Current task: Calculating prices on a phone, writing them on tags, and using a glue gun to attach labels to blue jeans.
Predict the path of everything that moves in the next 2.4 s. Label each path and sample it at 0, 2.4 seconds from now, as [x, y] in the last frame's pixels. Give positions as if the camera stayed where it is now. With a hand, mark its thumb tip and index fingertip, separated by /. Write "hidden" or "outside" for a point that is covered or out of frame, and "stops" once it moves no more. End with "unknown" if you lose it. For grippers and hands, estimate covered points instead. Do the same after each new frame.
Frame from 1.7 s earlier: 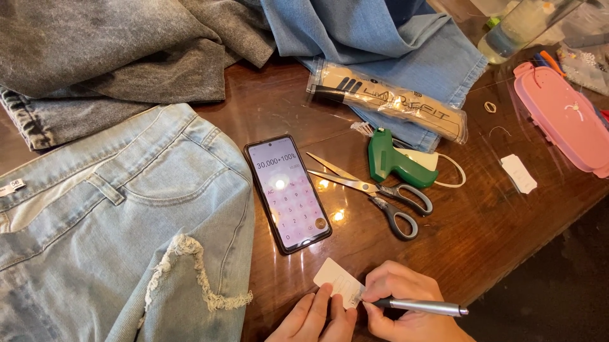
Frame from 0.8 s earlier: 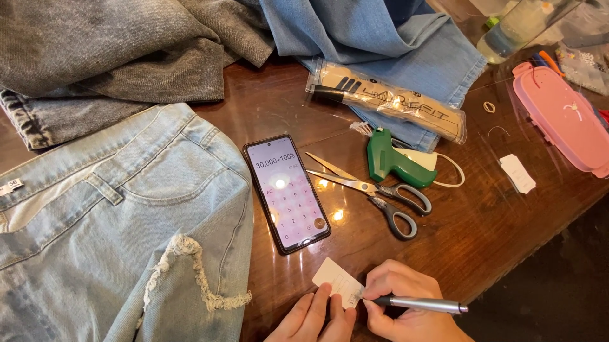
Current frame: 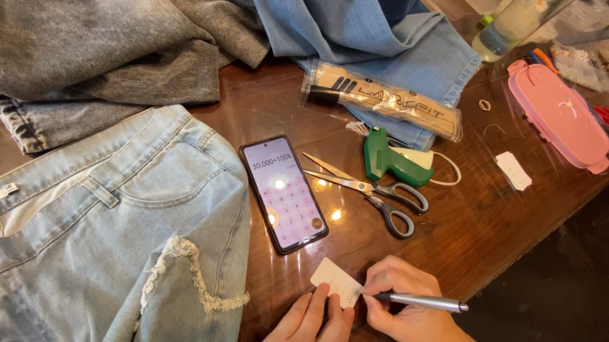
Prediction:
silver and black pen: [417, 300] [321, 229]
right hand: [363, 297]/[366, 297] [315, 210]/[288, 220]

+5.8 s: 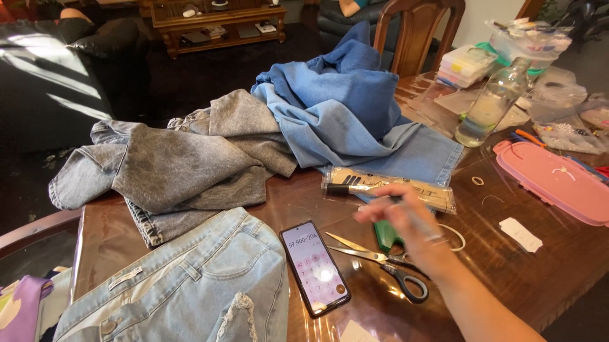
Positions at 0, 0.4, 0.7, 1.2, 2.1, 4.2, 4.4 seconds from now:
silver and black pen: [409, 213] [419, 291] [419, 323] [425, 335] [423, 337] [424, 329] [425, 330]
right hand: [388, 215]/[367, 204] [394, 300]/[381, 307] outside/[383, 337] outside outside outside/[383, 340] [385, 341]/[386, 338]

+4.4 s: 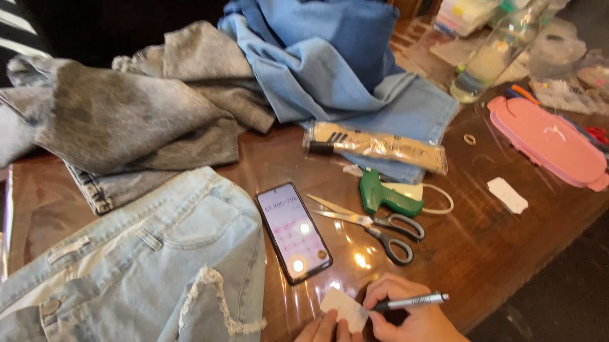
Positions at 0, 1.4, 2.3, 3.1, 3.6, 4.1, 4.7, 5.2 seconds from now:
silver and black pen: [409, 302] [422, 303] [409, 307] [410, 307] stops
white paper price tag: hidden [338, 297] [345, 308] stops
right hand: [367, 313]/[368, 311] [360, 312]/[369, 323] [365, 318]/[368, 315] [367, 319]/[370, 317] [366, 317]/[371, 316] [367, 315]/[370, 316] [368, 315]/[371, 314] [369, 313]/[374, 313]

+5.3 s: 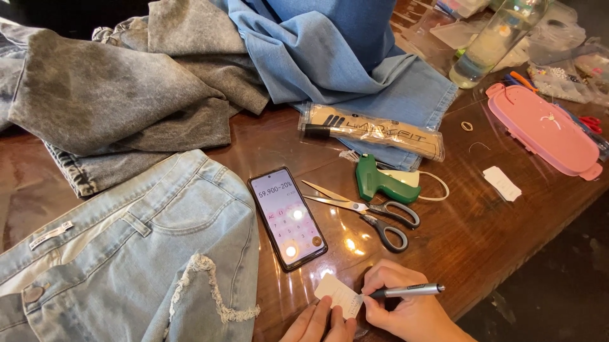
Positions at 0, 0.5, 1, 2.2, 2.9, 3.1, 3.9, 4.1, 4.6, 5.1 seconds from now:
silver and black pen: [405, 291] [409, 278] [404, 246] [384, 252] [387, 270] [383, 276] [387, 289] stops
left hand: [354, 324]/[355, 317] [347, 306]/[331, 300] [346, 339]/[350, 322] [345, 332]/[340, 320] [334, 322]/[342, 299] [351, 317]/[346, 307] stops
right hand: [361, 298]/[366, 297] [365, 285]/[369, 282] [398, 281]/[397, 267] [394, 288]/[403, 267] [353, 283]/[348, 276] [349, 297]/[347, 294] [344, 303]/[344, 300] stops

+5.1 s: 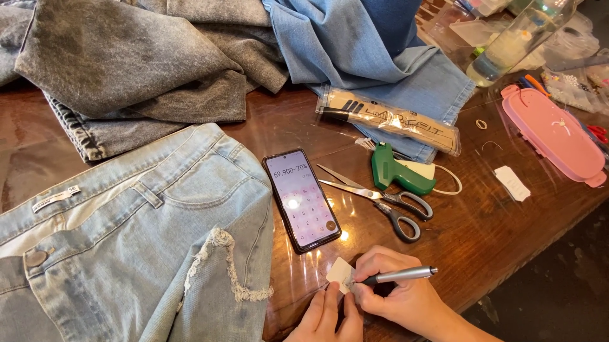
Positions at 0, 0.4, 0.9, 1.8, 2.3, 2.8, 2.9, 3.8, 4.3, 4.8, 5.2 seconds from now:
silver and black pen: [397, 276] [395, 274] [396, 272] [397, 269] [398, 268] [395, 258] [386, 258] stops

